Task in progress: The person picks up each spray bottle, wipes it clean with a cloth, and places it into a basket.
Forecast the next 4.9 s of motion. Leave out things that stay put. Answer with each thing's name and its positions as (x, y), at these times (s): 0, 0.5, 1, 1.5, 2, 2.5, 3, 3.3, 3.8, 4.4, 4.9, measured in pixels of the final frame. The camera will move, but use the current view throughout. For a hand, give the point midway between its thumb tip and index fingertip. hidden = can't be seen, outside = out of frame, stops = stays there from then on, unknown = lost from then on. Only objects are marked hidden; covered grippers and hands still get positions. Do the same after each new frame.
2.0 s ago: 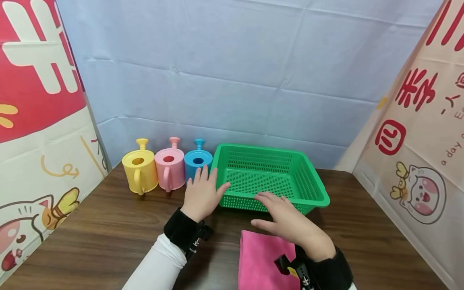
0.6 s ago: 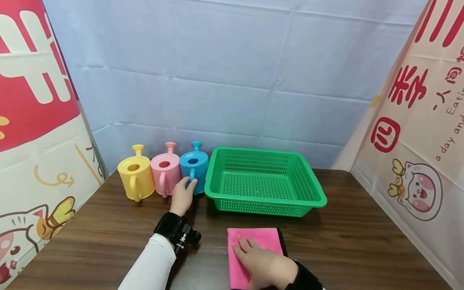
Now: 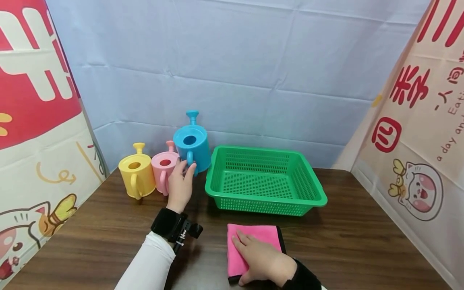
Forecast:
blue watering can: (192, 147) (209, 145) (227, 154) (251, 161) (247, 170) (243, 158) (247, 170) (254, 176) (244, 172) (240, 160) (251, 178)
pink cloth with black edge: (255, 248) (255, 241) (255, 234) (272, 201) (269, 191) (254, 171) (273, 178) (282, 180) (266, 172) (252, 173) (281, 179)
left hand: (201, 162) (204, 159) (218, 164) (242, 178) (248, 183) (247, 177) (246, 184) (245, 185) (241, 181) (242, 181) (243, 186)
right hand: (239, 261) (243, 247) (244, 227) (281, 171) (289, 161) (262, 171) (286, 161) (290, 161) (274, 166) (262, 175) (287, 164)

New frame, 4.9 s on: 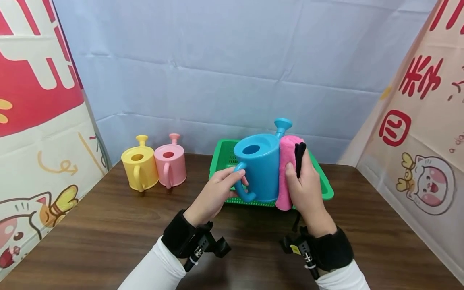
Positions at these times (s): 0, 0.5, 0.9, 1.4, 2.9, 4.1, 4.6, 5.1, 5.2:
blue watering can: (259, 167) (241, 148) (247, 160) (257, 167) (242, 152) (240, 153) (255, 169) (241, 148) (241, 147)
pink cloth with black edge: (289, 170) (253, 162) (269, 165) (285, 170) (261, 162) (259, 162) (284, 170) (252, 163) (251, 162)
left hand: (250, 177) (242, 168) (245, 174) (248, 175) (242, 172) (241, 173) (247, 178) (243, 166) (243, 164)
right hand: (294, 156) (260, 170) (281, 157) (293, 157) (270, 167) (267, 168) (292, 155) (259, 171) (257, 172)

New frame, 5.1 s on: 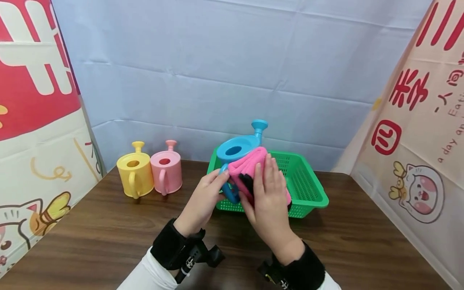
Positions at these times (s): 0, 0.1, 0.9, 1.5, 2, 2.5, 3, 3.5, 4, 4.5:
blue watering can: (238, 155) (238, 154) (258, 176) (239, 159) (240, 162) (256, 174) (239, 161) (244, 167) (257, 175) (245, 169)
pink cloth with black edge: (249, 169) (248, 169) (285, 178) (258, 167) (262, 169) (284, 176) (261, 168) (267, 170) (285, 176) (268, 169)
left hand: (240, 172) (240, 171) (249, 187) (243, 177) (244, 181) (245, 185) (240, 179) (245, 183) (249, 186) (243, 181)
right hand: (256, 178) (254, 179) (292, 162) (266, 173) (272, 170) (295, 160) (269, 173) (276, 168) (294, 160) (279, 168)

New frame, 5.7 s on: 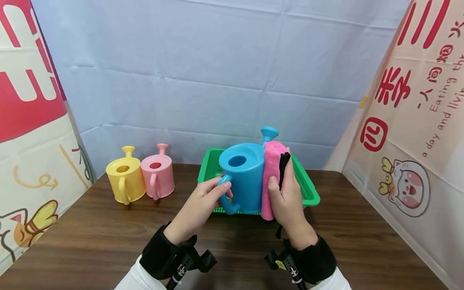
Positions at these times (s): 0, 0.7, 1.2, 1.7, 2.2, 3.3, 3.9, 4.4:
blue watering can: (244, 176) (228, 164) (230, 157) (248, 176) (238, 171) (238, 170) (246, 175) (237, 171)
pink cloth with black edge: (273, 176) (249, 168) (244, 168) (278, 175) (263, 170) (262, 170) (276, 174) (263, 169)
right hand: (283, 163) (257, 173) (251, 177) (284, 163) (270, 167) (271, 166) (282, 164) (272, 165)

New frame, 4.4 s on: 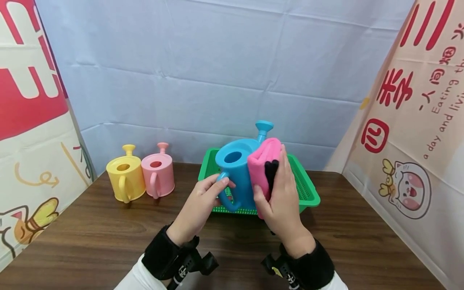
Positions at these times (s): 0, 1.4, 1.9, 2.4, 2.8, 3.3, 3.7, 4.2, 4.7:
blue watering can: (238, 171) (245, 173) (230, 163) (233, 158) (244, 175) (246, 176) (238, 172) (232, 156) (240, 171)
pink cloth with black edge: (263, 169) (275, 174) (252, 168) (249, 169) (275, 173) (276, 174) (264, 169) (243, 170) (268, 172)
right hand: (273, 166) (283, 166) (262, 174) (258, 176) (282, 167) (282, 167) (273, 167) (248, 180) (277, 168)

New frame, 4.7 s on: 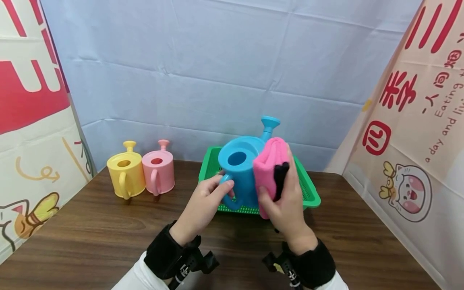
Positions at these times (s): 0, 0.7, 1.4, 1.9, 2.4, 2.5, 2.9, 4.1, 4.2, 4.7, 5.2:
blue watering can: (241, 170) (246, 174) (234, 154) (235, 166) (246, 174) (243, 173) (230, 163) (243, 170) (243, 168) (231, 159) (238, 172)
pink cloth with black edge: (270, 172) (277, 172) (245, 170) (259, 168) (277, 173) (274, 173) (251, 167) (276, 172) (275, 173) (247, 174) (269, 171)
left hand: (237, 187) (236, 186) (234, 181) (236, 186) (236, 187) (235, 186) (231, 180) (241, 191) (241, 190) (238, 190) (242, 203)
right hand: (279, 168) (285, 169) (251, 181) (268, 173) (282, 165) (280, 166) (258, 175) (281, 169) (280, 170) (255, 180) (278, 164)

